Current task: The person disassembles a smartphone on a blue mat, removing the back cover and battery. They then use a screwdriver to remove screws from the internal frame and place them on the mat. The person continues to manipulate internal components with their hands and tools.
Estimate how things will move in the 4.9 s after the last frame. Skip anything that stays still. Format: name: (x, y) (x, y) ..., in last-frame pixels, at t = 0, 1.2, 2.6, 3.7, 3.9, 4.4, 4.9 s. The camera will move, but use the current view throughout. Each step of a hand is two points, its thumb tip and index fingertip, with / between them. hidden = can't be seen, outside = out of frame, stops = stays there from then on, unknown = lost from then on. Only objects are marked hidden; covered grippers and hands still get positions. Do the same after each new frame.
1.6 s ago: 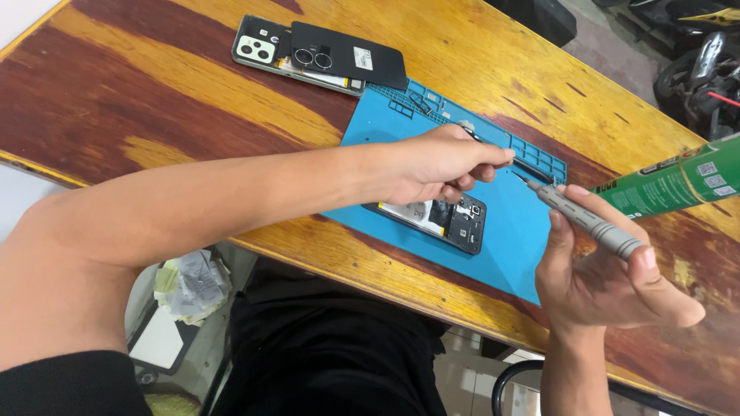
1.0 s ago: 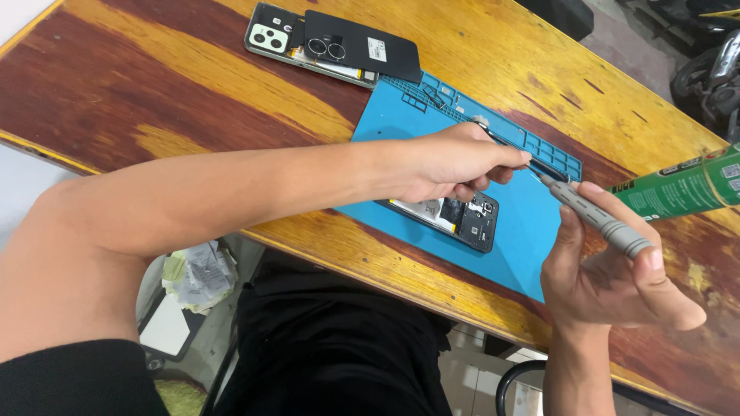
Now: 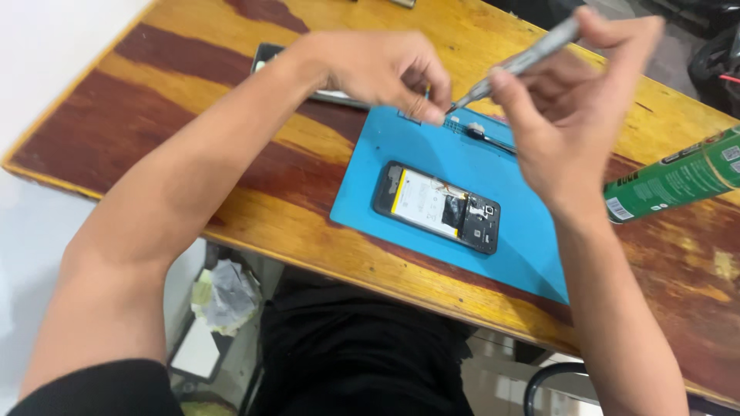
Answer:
silver precision screwdriver: (517, 65) (439, 118) (425, 127) (442, 122) (439, 125) (439, 126) (431, 129)
left hand: (437, 132)/(432, 133) (399, 159)/(407, 160) (392, 154)/(400, 150) (436, 150)/(426, 93) (436, 134)/(428, 88) (438, 148)/(453, 108) (428, 129)/(443, 105)
right hand: (503, 82)/(578, 41) (429, 130)/(465, 91) (427, 146)/(443, 102) (480, 134)/(467, 114) (479, 133)/(470, 115) (488, 131)/(473, 120) (441, 143)/(452, 116)

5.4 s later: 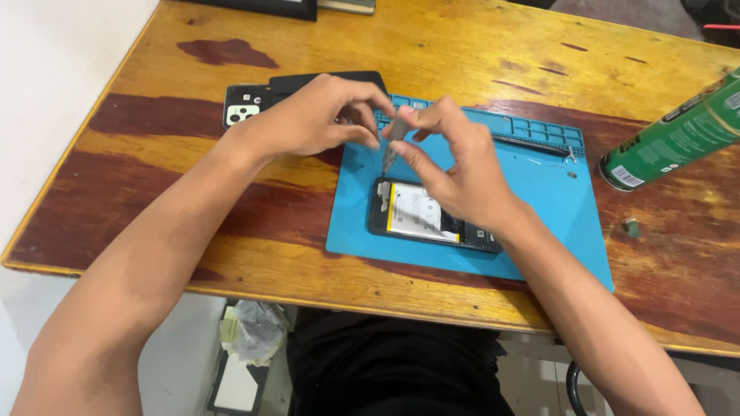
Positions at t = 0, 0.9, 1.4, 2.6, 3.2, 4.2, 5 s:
silver precision screwdriver: (394, 139) (547, 78) (539, 82) (533, 85) (534, 85) (422, 177) (399, 194)
left hand: (377, 141)/(393, 120) (426, 141)/(431, 129) (439, 142)/(427, 135) (452, 98)/(454, 121) (452, 101)/(454, 124) (372, 223)/(383, 222) (359, 228)/(371, 225)
right hand: (394, 146)/(404, 124) (550, 68)/(596, 48) (539, 75)/(579, 56) (537, 84)/(590, 82) (539, 84)/(589, 86) (423, 180)/(457, 148) (393, 200)/(419, 172)

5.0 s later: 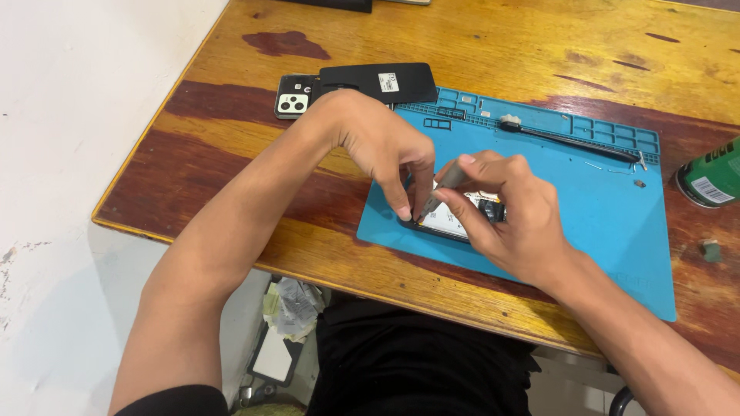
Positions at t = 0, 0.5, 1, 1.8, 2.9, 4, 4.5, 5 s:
silver precision screwdriver: (444, 188) (429, 195) (426, 194) (420, 203) (410, 205) (437, 191) (632, 97) (621, 100)
left hand: (402, 220)/(415, 218) (407, 164)/(417, 167) (418, 150)/(425, 154) (454, 130)/(465, 117) (475, 135)/(473, 129) (490, 77)/(483, 98) (487, 98)/(484, 116) (493, 107)/(488, 123)
right hand: (438, 194)/(466, 166) (432, 219)/(453, 183) (434, 225)/(449, 184) (419, 254)/(427, 199) (409, 256)/(420, 206) (419, 214)/(454, 170) (581, 102)/(739, 94) (572, 102)/(712, 101)

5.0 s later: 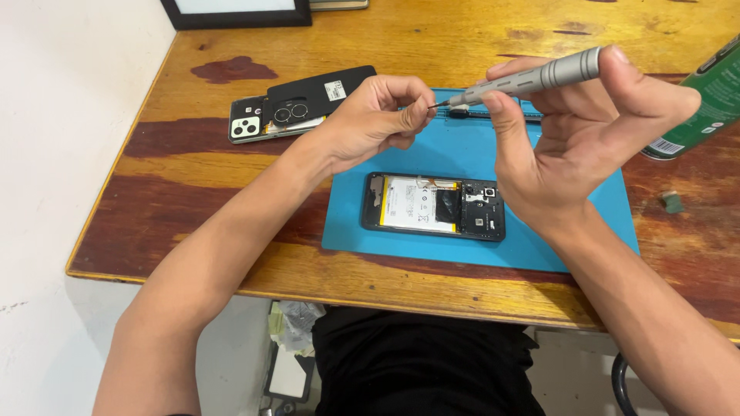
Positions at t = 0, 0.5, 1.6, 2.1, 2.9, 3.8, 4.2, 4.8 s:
silver precision screwdriver: (523, 82) (516, 85) (415, 138) (406, 141) (343, 154) (374, 145) stops
left hand: (426, 105)/(429, 120) (428, 105)/(430, 120) (376, 198)/(383, 178) (363, 204)/(378, 182) (406, 122)/(421, 109) (423, 135)/(435, 118) (414, 116)/(405, 102) (387, 67)/(384, 84)
right hand: (487, 90)/(592, 71) (482, 94)/(587, 71) (407, 145)/(441, 108) (399, 151)/(428, 109) (357, 203)/(341, 144) (389, 167)/(382, 118) (385, 179)/(382, 125) (383, 177)/(386, 127)

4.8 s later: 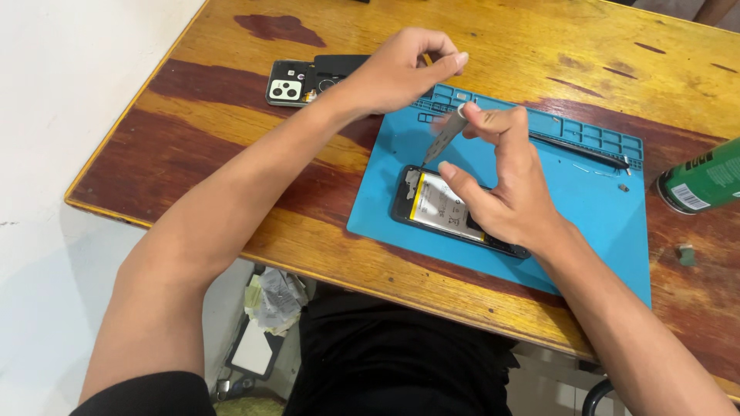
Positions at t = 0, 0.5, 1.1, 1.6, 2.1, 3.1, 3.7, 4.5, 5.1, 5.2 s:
silver precision screwdriver: (445, 135) (442, 138) (446, 135) (475, 119) (456, 152) (581, 77) (581, 76) (600, 118) stops
left hand: (463, 60)/(450, 76) (455, 57)/(439, 55) (427, 103)/(418, 85) (425, 103)/(414, 87) (419, 103)/(410, 87) (427, 95)/(420, 84) (469, 121)/(463, 115) (489, 136)/(483, 137) (486, 142)/(484, 141) (485, 144)/(486, 141)
right hand: (442, 168)/(466, 117) (432, 174)/(460, 109) (434, 161)/(469, 113) (464, 138)/(490, 105) (435, 194)/(423, 177) (549, 109)/(555, 100) (577, 86)/(592, 43) (582, 116)/(681, 124) (579, 113)/(683, 116) (575, 115)/(682, 116)

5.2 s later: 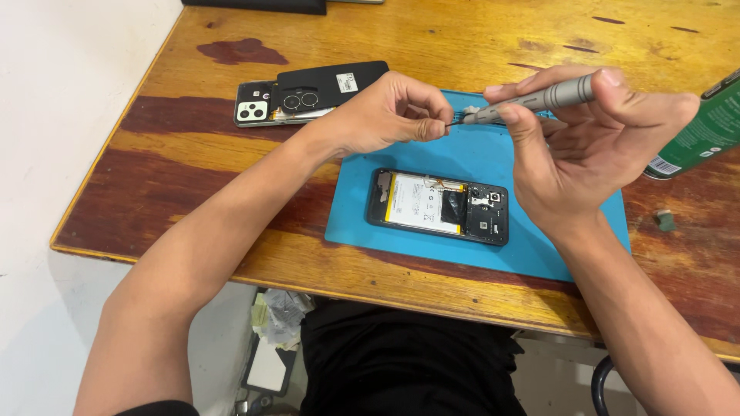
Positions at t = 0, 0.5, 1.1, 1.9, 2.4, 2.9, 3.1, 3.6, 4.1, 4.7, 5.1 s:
silver precision screwdriver: (530, 102) (459, 122) (405, 165) (389, 179) (385, 182) (380, 186) (385, 175) (392, 173) (381, 175) (379, 171) (373, 191)
left hand: (442, 136)/(446, 133) (398, 187)/(404, 175) (355, 220)/(375, 210) (350, 222)/(368, 206) (353, 220)/(372, 205) (352, 205)/(371, 186) (371, 210)/(385, 182) (384, 170)/(395, 135) (375, 198)/(377, 174) (377, 202)/(400, 186) (366, 144)/(381, 128)
right hand: (512, 98)/(598, 87) (455, 132)/(504, 81) (403, 180)/(426, 132) (385, 197)/(397, 155) (376, 200)/(389, 163) (387, 212)/(386, 168) (388, 208)/(396, 155) (401, 204)/(404, 141) (402, 215)/(389, 148) (408, 198)/(388, 142) (373, 202)/(374, 168)

